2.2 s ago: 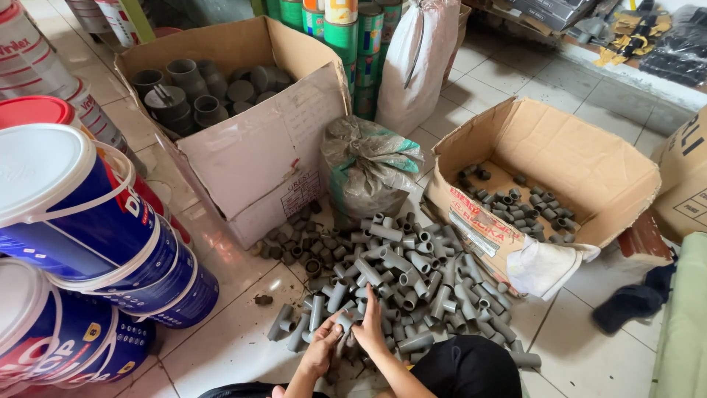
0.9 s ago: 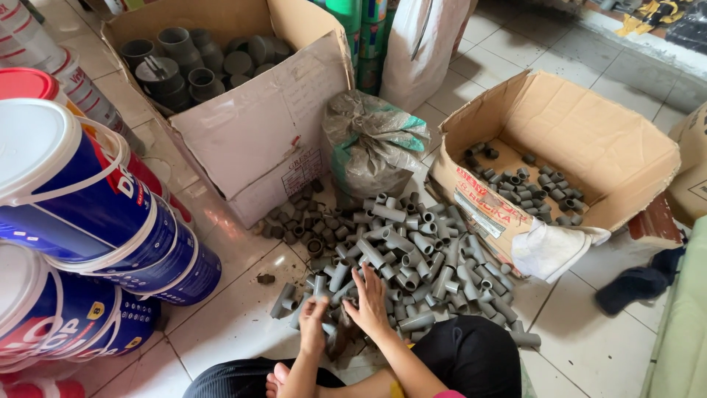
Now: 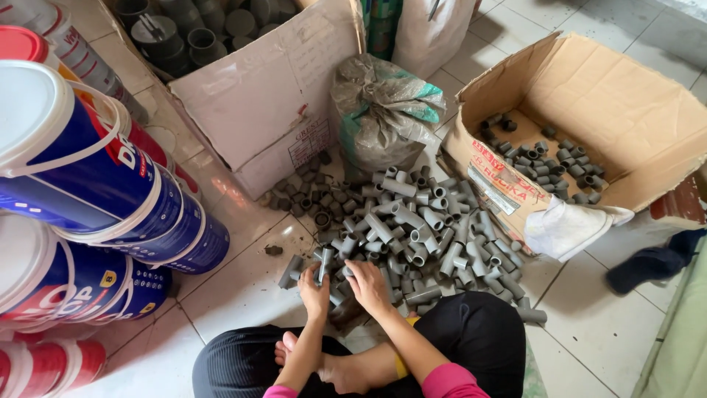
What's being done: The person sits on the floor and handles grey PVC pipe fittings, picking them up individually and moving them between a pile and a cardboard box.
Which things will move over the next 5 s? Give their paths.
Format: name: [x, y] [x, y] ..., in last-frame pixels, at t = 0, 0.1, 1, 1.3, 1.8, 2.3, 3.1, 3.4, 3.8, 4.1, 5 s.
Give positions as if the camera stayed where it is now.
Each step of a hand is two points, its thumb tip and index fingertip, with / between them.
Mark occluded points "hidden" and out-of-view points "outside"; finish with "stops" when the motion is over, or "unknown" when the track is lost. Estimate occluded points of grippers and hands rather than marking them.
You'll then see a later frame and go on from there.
brown cleaning rag: [347, 307] [345, 307] [357, 302] [357, 302] [352, 308] [347, 289] [348, 303] [345, 303] [348, 292] [358, 291] [365, 304]
small grey PVC fitting: [347, 272] [346, 273] [503, 205] hidden hidden hidden hidden hidden hidden hidden hidden
small grey PVC cap: hidden hidden hidden hidden hidden hidden [284, 207] [280, 208] [318, 262] [355, 271] [352, 276]
left hand: [327, 276]/[320, 264] [327, 276]/[321, 264] [332, 278]/[330, 269] [331, 279]/[328, 271] [322, 280]/[321, 273] [318, 276]/[318, 267] [300, 215]/[302, 212] [292, 220]/[295, 214] [327, 257]/[326, 258] [352, 280]/[351, 278] [356, 292]/[357, 289]
right hand: [347, 278]/[344, 264] [347, 287]/[343, 275] [489, 207]/[536, 195] [379, 263]/[379, 253] [354, 295]/[364, 295] [361, 269]/[359, 269] [351, 276]/[353, 278] [351, 276]/[353, 281] [360, 269]/[360, 268] [360, 272]/[367, 261] [360, 278]/[356, 276]

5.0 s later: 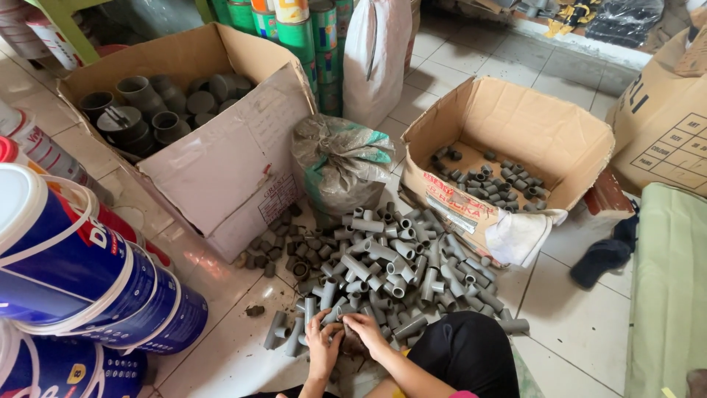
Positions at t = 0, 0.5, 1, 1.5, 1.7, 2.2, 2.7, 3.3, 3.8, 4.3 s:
right hand: [343, 318]/[339, 317] [343, 320]/[347, 322] [345, 319]/[340, 311] [346, 320]/[347, 319] [352, 312]/[353, 312] [346, 321]/[345, 311] [347, 318]/[344, 317] [340, 325]/[334, 317] [338, 325]/[341, 312] [344, 319]/[343, 319]

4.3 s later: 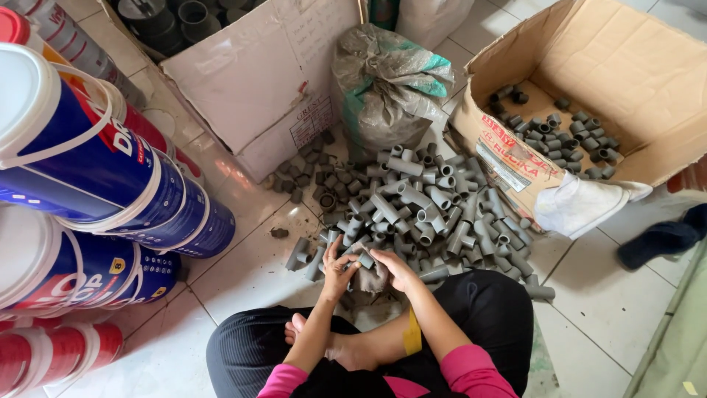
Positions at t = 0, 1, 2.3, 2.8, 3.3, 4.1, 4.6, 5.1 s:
brown cleaning rag: [372, 279] [378, 280] [375, 277] [363, 280] [366, 284] [357, 281] [365, 276] [360, 275]
small grey PVC cap: [363, 258] [366, 262] [353, 260] [346, 259] [353, 258] [350, 263] [346, 258] [353, 265]
left hand: [361, 262]/[359, 259] [367, 270]/[364, 264] [363, 268]/[351, 252] [349, 257]/[344, 247] [353, 261]/[350, 244] [352, 259]/[352, 250] [355, 266]/[341, 252] [362, 280]/[353, 265]
right hand: [366, 252]/[363, 251] [365, 254]/[366, 254] [362, 256]/[362, 253] [353, 277]/[354, 261] [355, 271]/[352, 260] [356, 272]/[351, 268] [363, 262]/[359, 250] [357, 268]/[358, 268]

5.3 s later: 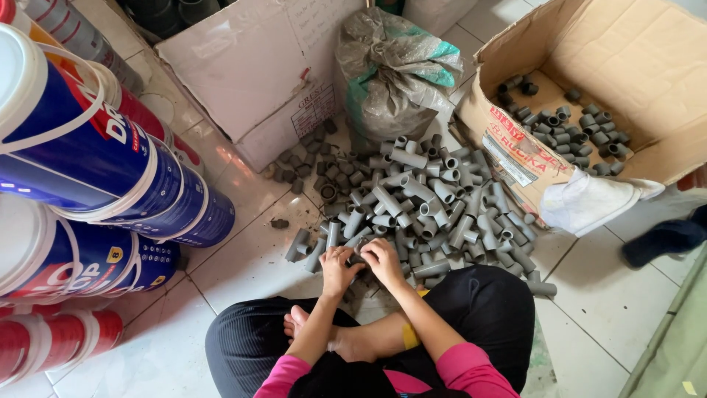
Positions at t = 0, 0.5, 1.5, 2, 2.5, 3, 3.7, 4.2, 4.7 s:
brown cleaning rag: [363, 261] [363, 266] [359, 275] [361, 266] [355, 266] [356, 264] [354, 263] [349, 258] [420, 228]
small grey PVC cap: [356, 253] [356, 252] [350, 249] [352, 243] [345, 242] [348, 242] [351, 249] [342, 252] [439, 192]
left hand: [366, 268]/[355, 253] [364, 265]/[354, 249] [354, 247]/[352, 238] [351, 242]/[350, 228] [348, 242]/[344, 246] [346, 243]/[345, 234] [328, 243]/[320, 237] [347, 266]/[340, 246] [346, 254]/[338, 239]
right hand: [361, 252]/[362, 251] [363, 249]/[365, 248] [353, 263]/[353, 254] [355, 253]/[357, 243] [354, 254]/[349, 250] [354, 252]/[350, 244] [355, 248]/[349, 240] [340, 259]/[348, 242] [427, 189]/[437, 183]

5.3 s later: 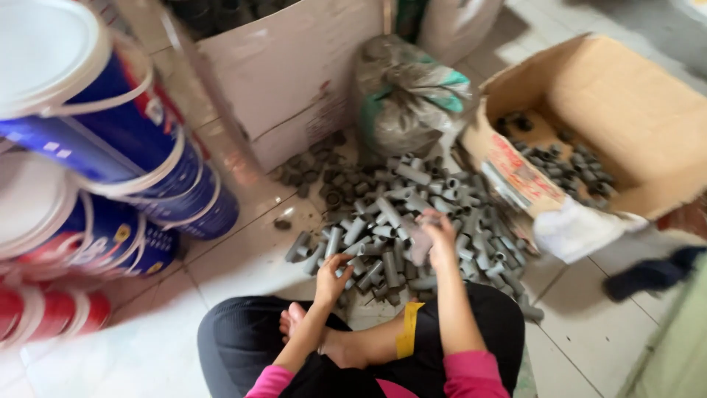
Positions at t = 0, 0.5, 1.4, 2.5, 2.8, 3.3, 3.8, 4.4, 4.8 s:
brown cleaning rag: [419, 242] [345, 282] [340, 280] [342, 261] [345, 260] [347, 263] [346, 259] [360, 275] [363, 278]
small dark grey PVC cap: hidden hidden hidden hidden [288, 196] [293, 196] [338, 254] [351, 261] [351, 260]
left hand: [353, 268]/[351, 257] [329, 267]/[329, 256] [334, 267]/[327, 263] [302, 227]/[299, 222] [293, 200]/[279, 196] [303, 198]/[291, 187] [347, 261]/[344, 259] [358, 268]/[351, 266] [356, 266]/[352, 262]
right hand: [421, 224]/[425, 212] [363, 259]/[361, 256] [341, 281]/[345, 269] [352, 245]/[355, 249] [354, 254]/[357, 240] [354, 254]/[356, 243] [348, 259]/[344, 247] [357, 251]/[356, 250] [352, 257]/[356, 249]

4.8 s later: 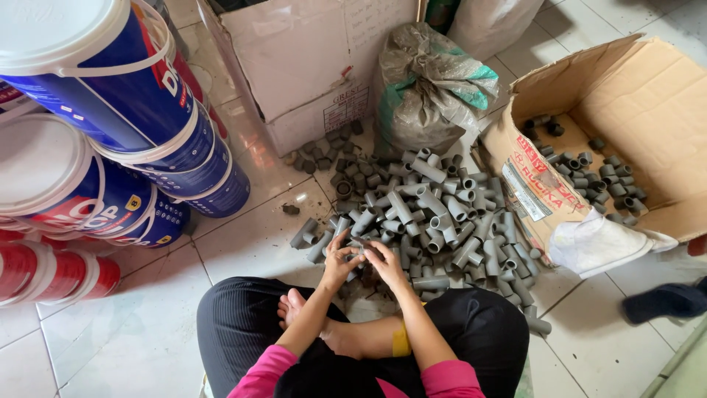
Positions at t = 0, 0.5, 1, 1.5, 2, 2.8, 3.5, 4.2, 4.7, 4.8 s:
brown cleaning rag: [371, 269] [369, 272] [368, 273] [376, 272] [365, 268] [373, 264] [373, 265] [357, 263] stops
small dark grey PVC cap: [361, 250] [360, 248] [362, 252] [368, 253] [360, 244] [369, 246] [368, 248] [353, 239] stops
left hand: [365, 256]/[362, 252] [364, 258]/[361, 254] [364, 259]/[362, 256] [368, 257]/[367, 252] [361, 251]/[357, 249] [371, 256]/[371, 257] [372, 261]/[373, 244] [354, 241]/[354, 231] [340, 235]/[340, 235] [344, 236]/[343, 239]
right hand: [362, 247]/[367, 239] [368, 246]/[364, 245] [369, 250]/[364, 242] [380, 244]/[372, 252] [367, 246]/[368, 230] [388, 236]/[375, 231] [378, 237]/[368, 249] [351, 266]/[352, 244] [364, 250]/[360, 240] [365, 249]/[362, 237]

